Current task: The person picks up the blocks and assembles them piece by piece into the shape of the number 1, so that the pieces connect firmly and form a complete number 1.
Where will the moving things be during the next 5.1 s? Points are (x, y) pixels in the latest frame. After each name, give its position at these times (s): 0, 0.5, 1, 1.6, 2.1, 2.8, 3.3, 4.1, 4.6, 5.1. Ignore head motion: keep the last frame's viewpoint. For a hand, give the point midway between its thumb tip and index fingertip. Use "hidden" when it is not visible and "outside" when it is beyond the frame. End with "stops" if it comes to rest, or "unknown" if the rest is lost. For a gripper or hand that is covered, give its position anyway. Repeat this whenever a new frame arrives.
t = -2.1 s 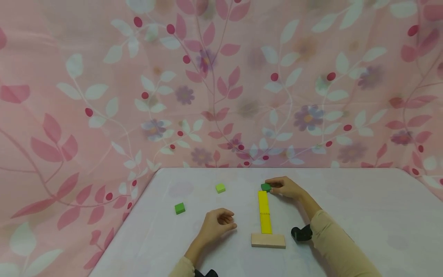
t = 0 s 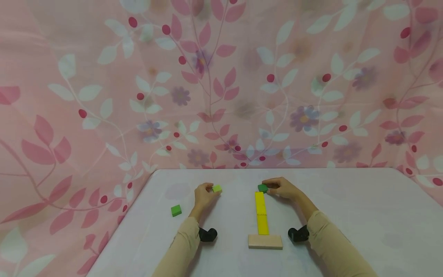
light green cube block: (217, 189) (219, 189) (222, 190) (231, 189) (239, 189) (246, 190) (248, 189) (251, 189) stops
left hand: (215, 190) (216, 192) (219, 192) (228, 192) (235, 191) (243, 192) (245, 192) (248, 191) stops

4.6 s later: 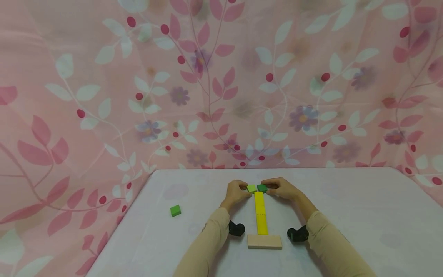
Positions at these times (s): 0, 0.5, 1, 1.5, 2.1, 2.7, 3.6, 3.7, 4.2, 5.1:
left hand: (249, 191) (250, 191) (250, 191) (251, 191) (251, 191) (247, 194) (243, 201) (243, 202) (239, 209) (228, 220)

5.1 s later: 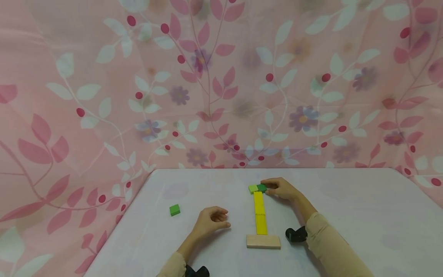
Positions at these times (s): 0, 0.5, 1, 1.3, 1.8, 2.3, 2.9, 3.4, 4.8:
left hand: (227, 220) (223, 225) (211, 230) (207, 229) (197, 229) (189, 226) (176, 224) (169, 217) (173, 214)

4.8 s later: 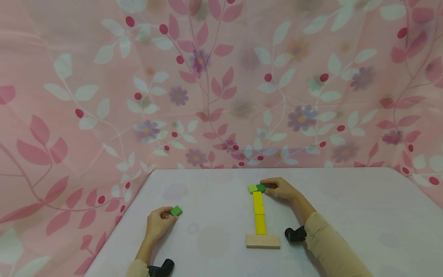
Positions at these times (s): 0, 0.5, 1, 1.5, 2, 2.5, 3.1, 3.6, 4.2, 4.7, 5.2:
medium green cube block: (176, 211) (178, 209) (182, 207) (190, 204) (199, 202) (206, 200) (215, 197) (222, 194) (230, 192) (237, 191) (241, 191)
left hand: (172, 215) (173, 213) (179, 210) (186, 208) (195, 206) (203, 203) (212, 200) (218, 198) (227, 195) (234, 194) (238, 193)

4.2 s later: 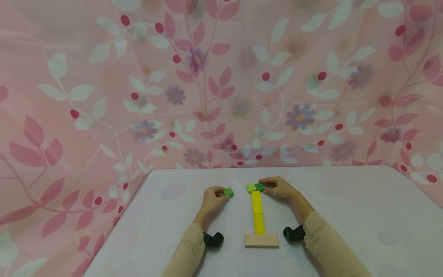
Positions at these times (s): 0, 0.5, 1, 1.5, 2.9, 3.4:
medium green cube block: (228, 192) (235, 191) (240, 191) (242, 190) stops
left hand: (225, 195) (232, 194) (237, 193) stops

